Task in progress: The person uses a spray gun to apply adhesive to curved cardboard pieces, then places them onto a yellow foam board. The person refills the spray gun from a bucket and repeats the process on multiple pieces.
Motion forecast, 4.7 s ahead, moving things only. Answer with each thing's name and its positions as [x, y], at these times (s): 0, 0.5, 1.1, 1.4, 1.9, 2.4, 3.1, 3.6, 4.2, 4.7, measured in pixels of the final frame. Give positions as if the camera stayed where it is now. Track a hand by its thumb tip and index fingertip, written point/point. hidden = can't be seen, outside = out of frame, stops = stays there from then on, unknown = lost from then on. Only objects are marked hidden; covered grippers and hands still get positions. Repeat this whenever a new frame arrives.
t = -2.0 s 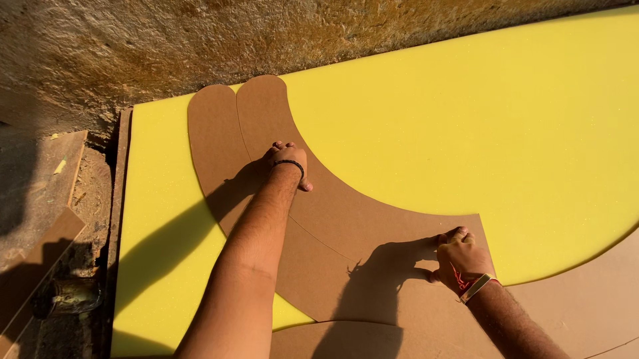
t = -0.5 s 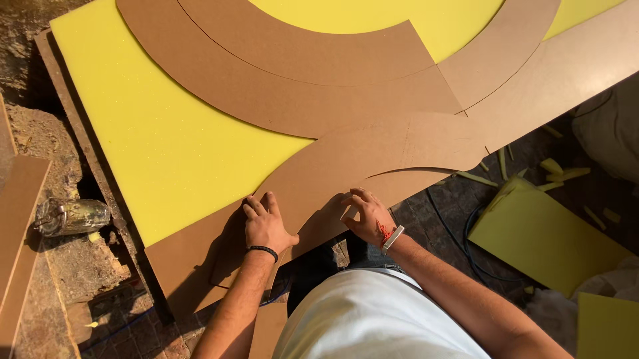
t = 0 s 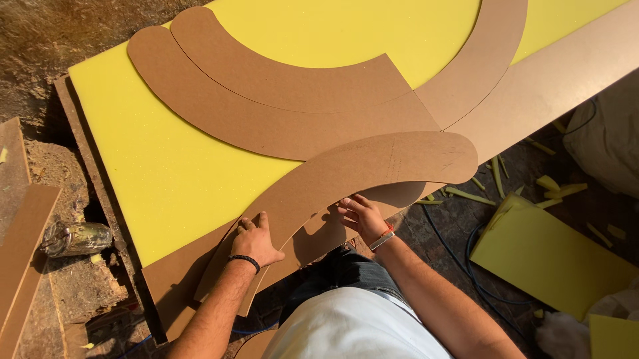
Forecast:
long curved cardboard piece: [334, 175] [270, 154] stops
metal spray gun: [76, 239] [76, 239] [63, 233] [50, 234] outside [249, 119] [361, 86] [474, 103] [365, 122] [196, 196]
blue air hose: [250, 332] [250, 332] [250, 332] [250, 332] [244, 332] [305, 293] [341, 251] [369, 257] [364, 295] [334, 316]
left hand: [278, 257]/[258, 211] [237, 250]/[214, 232] [113, 224]/[46, 237] [100, 222]/[38, 223] [39, 229]/outside [274, 264]/[285, 258] [274, 304]/[269, 310] [291, 297]/[286, 300] [280, 327]/[277, 328] outside
right hand: [347, 198]/[350, 193] [303, 162]/[303, 176] [238, 237]/[242, 237] [229, 260]/[235, 259] [108, 289]/[113, 242] [257, 169]/[263, 157] [347, 133]/[348, 135] [430, 146]/[434, 143] [357, 175]/[357, 170] [247, 233]/[246, 224]

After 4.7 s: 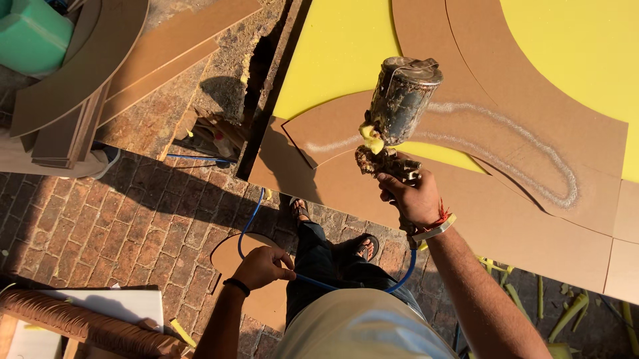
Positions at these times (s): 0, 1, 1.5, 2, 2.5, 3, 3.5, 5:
long curved cardboard piece: [449, 121] [449, 121] [449, 121] [449, 121] [449, 121] [449, 121] [449, 121] [452, 134]
metal spray gun: [397, 115] [500, 135] outside [623, 166] [439, 83] [265, 31] [253, 48] [259, 58]
blue air hose: [334, 288] [371, 292] [433, 308] [399, 292] [354, 261] [202, 166] [200, 150] [276, 221]
left hand: [293, 278]/[288, 271] [321, 250]/[319, 237] [357, 254]/[353, 244] [335, 241]/[332, 230] [289, 242]/[284, 231] [215, 186]/[215, 183] [234, 173]/[235, 170] [294, 173]/[294, 160]
right hand: [382, 176]/[383, 168] [443, 192]/[450, 177] [598, 258]/[614, 255] [512, 206]/[515, 203] [411, 153]/[423, 135] [263, 85]/[285, 73] [258, 102]/[279, 86] [362, 192]/[358, 190]

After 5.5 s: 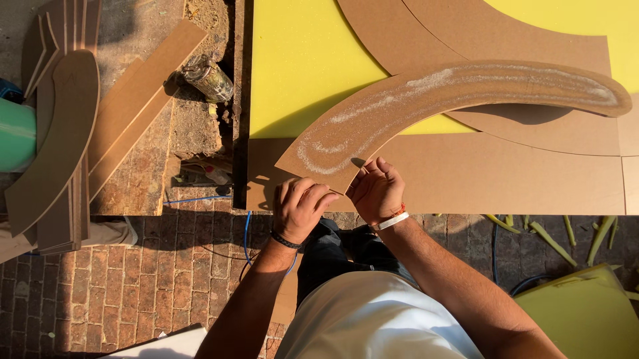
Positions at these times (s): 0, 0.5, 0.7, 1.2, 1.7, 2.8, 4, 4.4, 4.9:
long curved cardboard piece: [434, 92] [443, 92] [443, 106] [589, 98] outside outside outside outside outside
left hand: [334, 196]/[324, 188] [352, 190]/[356, 192] [382, 210]/[373, 212] [411, 109]/[389, 111] [554, 57]/[550, 44] [559, 79]/[543, 63] [555, 82]/[549, 64] [555, 80]/[550, 64] [559, 77]/[552, 61]
right hand: [382, 160]/[355, 159] [415, 126]/[385, 121] [447, 102]/[419, 92] [549, 112]/[542, 110] outside outside outside outside outside

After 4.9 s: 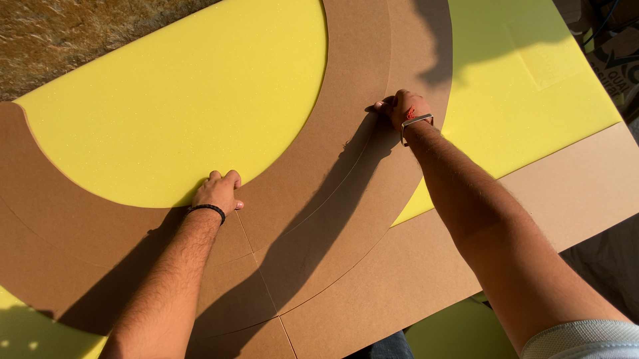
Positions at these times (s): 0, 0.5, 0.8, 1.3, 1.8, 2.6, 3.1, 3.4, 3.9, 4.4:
long curved cardboard piece: [341, 124] [341, 125] [341, 124] [339, 123] [327, 128] [337, 118] [335, 81] stops
left hand: [243, 206]/[236, 188] [306, 205]/[276, 158] [315, 208]/[281, 153] [312, 213]/[274, 155] [307, 221]/[261, 164] [352, 153]/[308, 110] [283, 273]/[263, 263] [198, 347]/[210, 311] outside outside
right hand: [376, 105]/[395, 106] [370, 120]/[393, 110] [373, 123]/[396, 109] [372, 122]/[393, 98] [359, 74]/[362, 47] [354, 78]/[351, 58] [342, 86]/[340, 73] [237, 254]/[211, 267] outside outside

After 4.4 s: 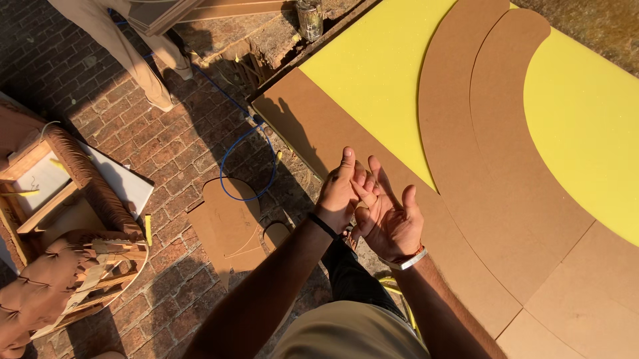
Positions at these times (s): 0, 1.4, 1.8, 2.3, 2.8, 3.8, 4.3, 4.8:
short curved cardboard piece: hidden outside outside [354, 141] [378, 172] stops
metal spray gun: [310, 20] [310, 20] [310, 20] [310, 20] [310, 20] [314, 29] [417, 157] [490, 246]
blue air hose: [228, 179] [228, 179] [228, 179] [228, 179] [228, 179] [251, 174] [267, 213] [309, 254]
left hand: [342, 145]/[358, 174] [220, 29]/[217, 9] [216, 0]/outside [295, 144]/[306, 142] [311, 97]/[318, 75] [305, 4]/outside [319, 144]/[353, 98] [259, 157]/[254, 155]
right hand: [418, 184]/[373, 160] [285, 53]/[278, 58] [269, 52]/[265, 56] [365, 187]/[363, 189] [375, 199]/[382, 203] [267, 63]/[308, 66] [352, 148]/[373, 155] [417, 229]/[418, 232]

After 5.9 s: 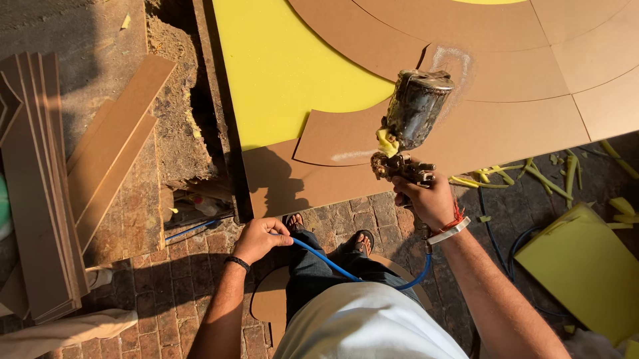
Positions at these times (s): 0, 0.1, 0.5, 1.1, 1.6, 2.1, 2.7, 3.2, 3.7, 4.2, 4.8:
short curved cardboard piece: [389, 128] [389, 128] [389, 128] [389, 128] [389, 128] [389, 128] [389, 128] [389, 128] [389, 128] [393, 141] [414, 125]
metal spray gun: [411, 120] [389, 114] [443, 99] [521, 108] [544, 111] [432, 96] [208, 110] [205, 107] [202, 108] [193, 117] [193, 117]
blue air hose: [349, 275] [345, 276] [367, 272] [386, 273] [394, 273] [329, 278] [269, 250] [240, 236] [243, 237] [192, 226] [192, 226]
left hand: [291, 241]/[286, 237] [286, 243]/[281, 238] [294, 238]/[290, 233] [317, 238]/[311, 231] [323, 239]/[318, 232] [299, 237]/[299, 228] [239, 176]/[236, 168] [231, 156]/[223, 151] [233, 176]/[221, 159] [307, 189]/[304, 166] [306, 192]/[309, 176]
right hand: [395, 179]/[394, 171] [380, 177]/[380, 167] [412, 161]/[416, 143] [465, 168]/[477, 147] [482, 170]/[492, 150] [399, 159]/[407, 137] [237, 180]/[235, 153] [275, 146]/[279, 140] [325, 125]/[289, 115] [391, 191]/[390, 186] [409, 171]/[406, 164]

